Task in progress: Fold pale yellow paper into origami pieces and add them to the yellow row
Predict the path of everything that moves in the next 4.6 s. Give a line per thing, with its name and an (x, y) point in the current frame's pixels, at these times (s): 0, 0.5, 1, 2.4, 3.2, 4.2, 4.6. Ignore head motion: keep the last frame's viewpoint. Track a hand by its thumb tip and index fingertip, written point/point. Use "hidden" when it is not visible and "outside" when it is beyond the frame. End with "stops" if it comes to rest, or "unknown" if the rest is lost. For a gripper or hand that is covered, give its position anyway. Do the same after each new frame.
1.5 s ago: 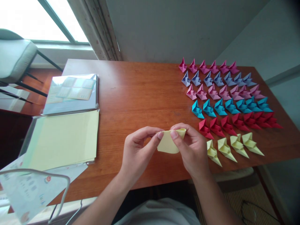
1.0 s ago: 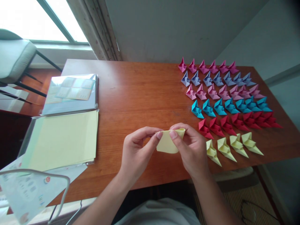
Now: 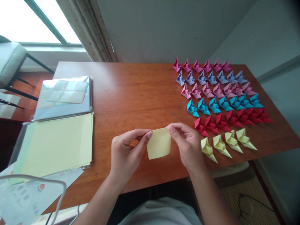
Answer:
pale yellow folded paper: (159, 143) (158, 141) (153, 137) (155, 136) (154, 150) (147, 150) (154, 139)
left hand: (152, 135)/(152, 136) (149, 131)/(149, 132) (146, 127)/(146, 127) (143, 132)/(143, 135) (147, 135)/(150, 132) (142, 134)/(146, 136) (144, 138)/(150, 128)
right hand: (169, 128)/(166, 131) (166, 129)/(164, 133) (162, 132)/(162, 138) (171, 134)/(173, 146) (169, 138)/(170, 147) (154, 156)/(148, 140) (164, 134)/(162, 132)

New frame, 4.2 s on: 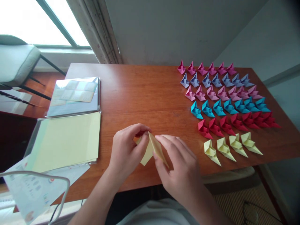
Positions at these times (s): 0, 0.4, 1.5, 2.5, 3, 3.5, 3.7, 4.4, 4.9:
pale yellow folded paper: (152, 148) (159, 138) (158, 141) (155, 142) stops
left hand: (148, 132)/(151, 135) (149, 137)/(155, 127) (144, 142)/(154, 132) stops
right hand: (158, 154)/(153, 139) (168, 134)/(166, 132) (171, 136)/(168, 133) (166, 150)/(159, 145) (165, 151)/(159, 146) stops

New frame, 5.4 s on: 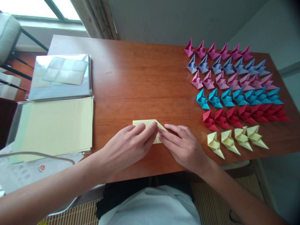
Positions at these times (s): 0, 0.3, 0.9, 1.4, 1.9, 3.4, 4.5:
pale yellow folded paper: (156, 133) (156, 133) (158, 133) (158, 133) (158, 132) (161, 138) (160, 136)
left hand: (144, 136)/(154, 129) (142, 139)/(155, 131) (149, 152)/(156, 132) (149, 151)/(156, 133) (150, 150)/(156, 132) (149, 136)/(155, 127) (148, 139)/(153, 126)
right hand: (167, 142)/(157, 138) (167, 143)/(157, 139) (158, 118)/(165, 123) (171, 130)/(181, 134) (185, 137)/(187, 141) (173, 127)/(173, 126) (174, 127)/(171, 127)

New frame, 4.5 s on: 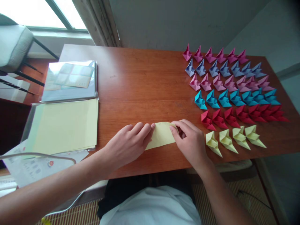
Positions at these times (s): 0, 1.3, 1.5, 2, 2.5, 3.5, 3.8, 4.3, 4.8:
left hand: (148, 138)/(153, 126) (145, 137)/(153, 126) (145, 138)/(153, 126) (147, 139)/(157, 130) (147, 142)/(159, 134) (147, 141)/(157, 134) (147, 142)/(157, 136) (147, 142)/(158, 136) (144, 146)/(157, 138)
right hand: (173, 127)/(170, 127) (168, 145)/(161, 140) (168, 145)/(161, 140) (168, 145)/(160, 141) (168, 145)/(159, 140) (158, 124)/(161, 126) (156, 122)/(162, 125) (174, 133)/(183, 134) (173, 134)/(177, 136)

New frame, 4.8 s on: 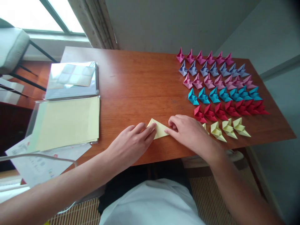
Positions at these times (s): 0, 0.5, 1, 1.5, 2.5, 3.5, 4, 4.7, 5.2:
pale yellow folded paper: (157, 129) (152, 135) (158, 125) (162, 124) (163, 121) (165, 135) (164, 135) stops
left hand: (143, 138)/(154, 131) (150, 136)/(146, 118) (153, 120)/(151, 117) (159, 125)/(156, 115) (169, 137)/(159, 112) (160, 130)/(164, 121) (155, 129)/(163, 120) (165, 134)/(161, 120) (166, 136)/(164, 127)
right hand: (168, 127)/(173, 129) (168, 129)/(169, 132) (167, 130)/(163, 126) (166, 131)/(163, 125) (169, 131)/(164, 119) (172, 130)/(162, 121) (172, 133)/(160, 122) (176, 139)/(163, 120) (167, 128)/(164, 122)

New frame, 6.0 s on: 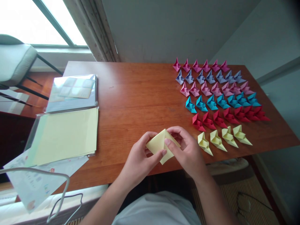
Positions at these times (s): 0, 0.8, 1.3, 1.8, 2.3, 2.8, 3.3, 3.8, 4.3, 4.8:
pale yellow folded paper: (162, 146) (162, 147) (165, 153) (157, 141) (151, 134) (155, 141) (162, 153) (162, 153) (159, 150) (154, 143)
left hand: (170, 152)/(163, 142) (168, 152)/(164, 148) (166, 147)/(163, 156) (158, 137)/(156, 143) (150, 132)/(151, 132) (157, 136)/(156, 141) (166, 146)/(159, 154) (165, 146)/(160, 154) (161, 142)/(155, 151) (156, 136)/(150, 147)
right hand: (166, 140)/(166, 135) (168, 137)/(166, 139) (167, 137)/(166, 142) (166, 137)/(165, 133) (157, 142)/(156, 145) (168, 136)/(165, 143) (159, 134)/(159, 140) (160, 133)/(160, 139) (160, 134)/(162, 142) (162, 135)/(165, 142)

